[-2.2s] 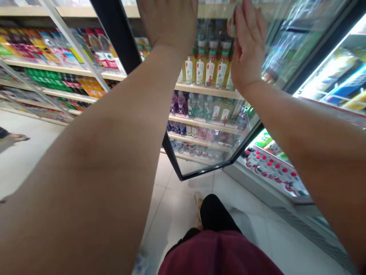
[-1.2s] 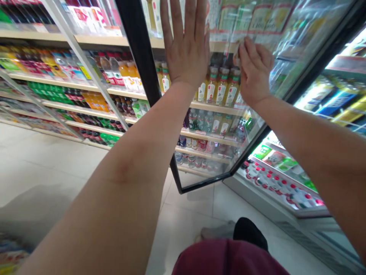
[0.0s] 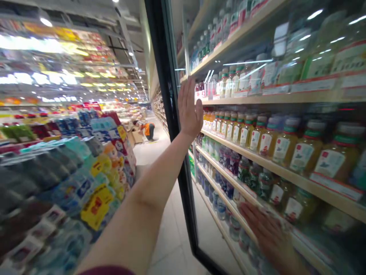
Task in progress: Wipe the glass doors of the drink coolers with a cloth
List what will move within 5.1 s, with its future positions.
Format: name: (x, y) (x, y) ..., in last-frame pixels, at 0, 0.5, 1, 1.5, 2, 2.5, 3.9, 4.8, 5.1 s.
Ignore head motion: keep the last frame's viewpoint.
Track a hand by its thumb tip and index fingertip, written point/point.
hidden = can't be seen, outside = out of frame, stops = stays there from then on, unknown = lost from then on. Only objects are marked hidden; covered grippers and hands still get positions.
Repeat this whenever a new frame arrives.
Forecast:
small white cloth: (268, 218) (260, 226) (254, 233) (256, 255) (266, 235) (265, 228) (242, 221) (244, 221) (255, 224)
left hand: (199, 102)/(197, 79) (208, 186)/(212, 175) (209, 207)/(211, 201) (211, 221)/(213, 212) (208, 208)/(216, 197) (214, 202)/(217, 189) (214, 206)/(213, 192) (213, 198)/(209, 183) (213, 199)/(209, 184)

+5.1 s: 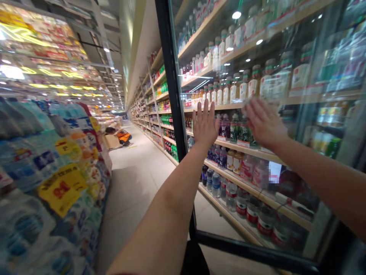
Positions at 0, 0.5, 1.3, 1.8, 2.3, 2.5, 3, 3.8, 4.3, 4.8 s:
small white cloth: (259, 111) (243, 116) (262, 113) (255, 123) (256, 109) (251, 114) (251, 112) (267, 86) (265, 96) (249, 120)
right hand: (249, 119)/(246, 102) (240, 123)/(229, 115) (256, 125)/(246, 110) (250, 130)/(240, 120) (250, 121)/(241, 108) (248, 121)/(237, 108) (247, 123)/(234, 113) (260, 103)/(252, 86) (257, 109)/(248, 91) (249, 128)/(234, 121)

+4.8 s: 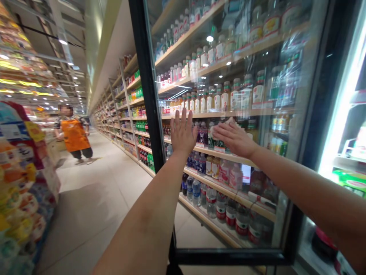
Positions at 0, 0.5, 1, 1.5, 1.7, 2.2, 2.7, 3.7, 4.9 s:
small white cloth: (224, 129) (240, 107) (236, 106) (218, 124) (217, 123) (219, 129) (192, 142) (180, 122) (190, 124)
right hand: (225, 136)/(212, 129) (234, 119)/(226, 106) (234, 117)/(227, 101) (217, 132)/(205, 124) (214, 131)/(208, 114) (250, 125)/(258, 109) (251, 131)/(256, 116) stops

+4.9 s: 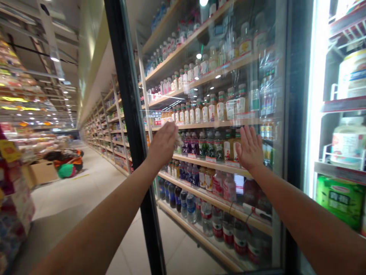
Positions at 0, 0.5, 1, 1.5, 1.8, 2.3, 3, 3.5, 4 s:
small white cloth: (174, 138) (175, 129) (194, 150) (193, 159) (191, 164) (187, 158) (190, 166) (182, 155) (169, 139)
left hand: (174, 143)/(180, 130) (181, 135)/(181, 121) (196, 153)/(202, 140) (193, 160)/(203, 150) (190, 163)/(200, 153) (187, 162)/(196, 151) (189, 169)/(199, 157) (183, 161)/(192, 151) (175, 145)/(175, 131)
right hand: (236, 143)/(241, 128) (236, 143)/(240, 129) (236, 143)/(240, 128) (236, 144)/(241, 128) (236, 144)/(242, 129) (237, 145)/(242, 129) (229, 134)/(237, 120) stops

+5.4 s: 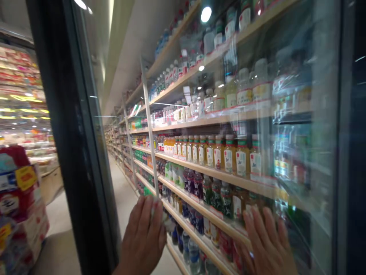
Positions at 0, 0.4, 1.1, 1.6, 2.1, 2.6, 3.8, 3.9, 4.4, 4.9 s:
small white cloth: (159, 222) (148, 142) (172, 67) (179, 58) (214, 63) (229, 94) (187, 81) (206, 104) (185, 100) (161, 96)
left hand: (161, 221)/(163, 206) (163, 146)/(143, 116) (191, 70)/(176, 50) (193, 49)/(166, 30) (227, 60)/(209, 36) (237, 97)/(238, 69) (200, 86)/(185, 60) (217, 100)/(205, 78) unknown
right hand: (243, 235)/(245, 216) (243, 159)/(244, 130) (251, 117)/(252, 89) (258, 71)/(254, 42) (259, 72)/(255, 43) (260, 71)/(257, 42) (258, 75)/(255, 46) (258, 75)/(255, 46) (260, 76)/(256, 42) (241, 76)/(232, 53)

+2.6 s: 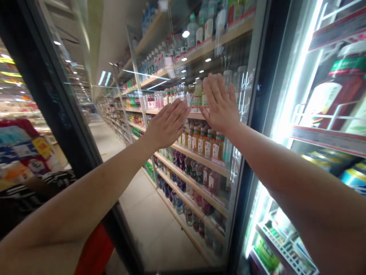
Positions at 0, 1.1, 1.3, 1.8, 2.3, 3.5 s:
small white cloth: (178, 119) (154, 105) (168, 120) (153, 118) (137, 116) (144, 109)
left hand: (183, 122)/(186, 102) (162, 110)/(153, 88) (173, 120)/(169, 100) unknown
right hand: (199, 106)/(202, 82) (199, 108)/(203, 82) (199, 107)/(203, 81) (200, 108)/(201, 81) (186, 108)/(186, 85) (185, 117)/(180, 96)

